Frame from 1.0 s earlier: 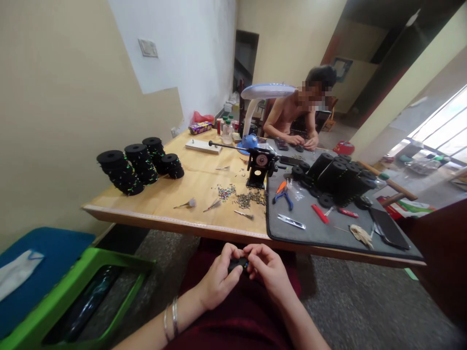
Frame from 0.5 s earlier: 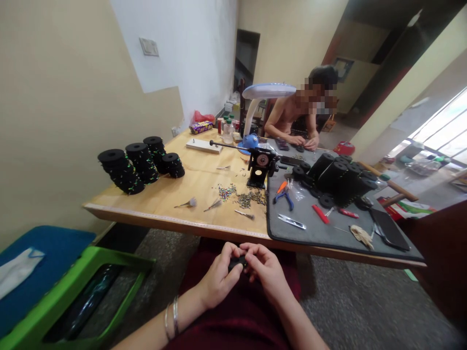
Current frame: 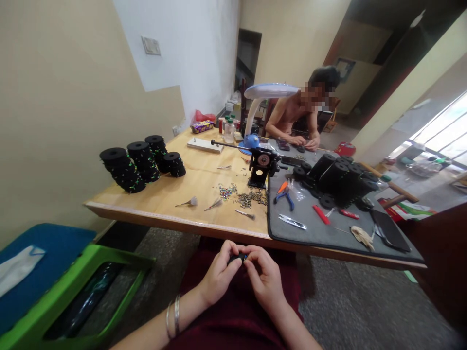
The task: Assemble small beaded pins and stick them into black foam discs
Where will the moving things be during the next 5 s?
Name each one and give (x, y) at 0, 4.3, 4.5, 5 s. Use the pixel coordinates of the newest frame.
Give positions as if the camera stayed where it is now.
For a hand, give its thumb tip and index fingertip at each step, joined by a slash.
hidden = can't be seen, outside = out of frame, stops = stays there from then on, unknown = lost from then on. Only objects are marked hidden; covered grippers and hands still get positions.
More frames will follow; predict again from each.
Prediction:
black foam disc: (239, 259) (170, 180) stops
black foam disc: hidden (318, 207) (274, 247) (258, 256)
right hand: (248, 262)/(247, 269) (312, 215)/(313, 210) (274, 256)/(270, 245) (257, 261)/(256, 259)

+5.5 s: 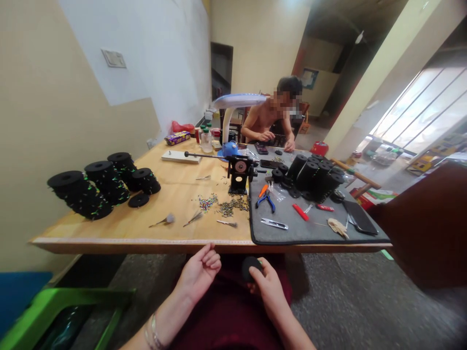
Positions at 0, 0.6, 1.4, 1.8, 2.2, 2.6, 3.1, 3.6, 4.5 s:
black foam disc: (252, 269) (301, 232) stops
left hand: (212, 245)/(212, 247) (178, 248)/(178, 253) (234, 273)/(238, 279) (231, 267)/(234, 273) (237, 275)/(238, 282) (239, 281)/(240, 277) (239, 262)/(238, 266) (232, 258)/(230, 262) (232, 264)/(232, 269)
right hand: (250, 267)/(252, 269) (303, 228)/(305, 227) (251, 243)/(247, 249) (256, 257)/(248, 250) (267, 237)/(261, 245) (251, 253)/(247, 267) (236, 283)/(233, 298) (250, 295)/(248, 308) (230, 268)/(235, 275)

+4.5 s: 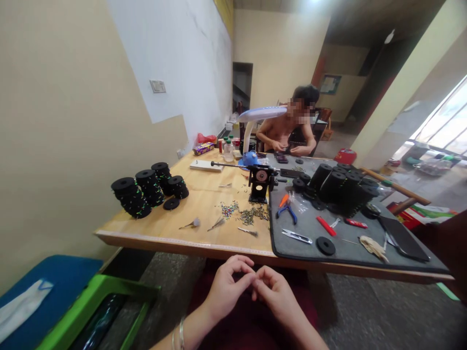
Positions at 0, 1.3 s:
left hand: (254, 274)/(254, 280) (256, 261)/(254, 265)

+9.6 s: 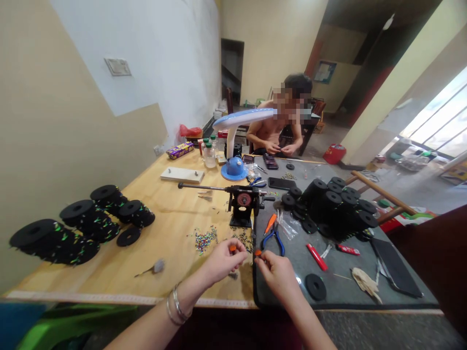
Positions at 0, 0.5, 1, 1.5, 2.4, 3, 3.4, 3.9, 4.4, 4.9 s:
orange bead bundle with grey tab: (233, 248) (236, 253) (202, 221) (226, 185) (228, 298) (230, 349) outside outside stops
left hand: (248, 254)/(244, 255) (256, 260)/(251, 258) (220, 222)/(213, 226) (234, 184)/(233, 183) (254, 305)/(249, 318) outside outside outside outside outside
right hand: (259, 258)/(259, 268) (262, 256)/(268, 267) (241, 249)/(238, 251) (255, 252)/(254, 247) (255, 307)/(254, 282) outside outside outside outside outside

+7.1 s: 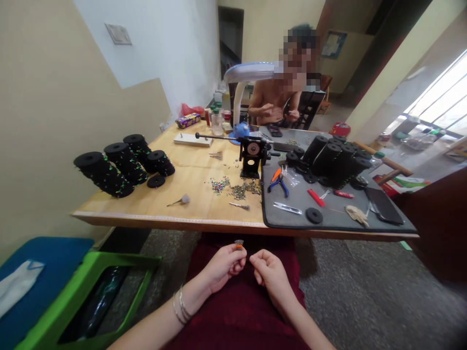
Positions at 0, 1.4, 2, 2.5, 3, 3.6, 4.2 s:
orange bead bundle with grey tab: (239, 246) (247, 251) (246, 250) (238, 252) (234, 242) stops
left hand: (248, 253)/(244, 256) (255, 257)/(250, 258) (253, 258)/(250, 260) (253, 255)/(252, 258) (243, 242)/(245, 244) (253, 250)/(252, 254) (249, 249)/(245, 256)
right hand: (250, 255)/(254, 264) (252, 250)/(255, 258) (258, 246)/(259, 254) (256, 248)/(256, 256) (255, 263)/(258, 266) (257, 255)/(260, 262) (248, 251)/(247, 244)

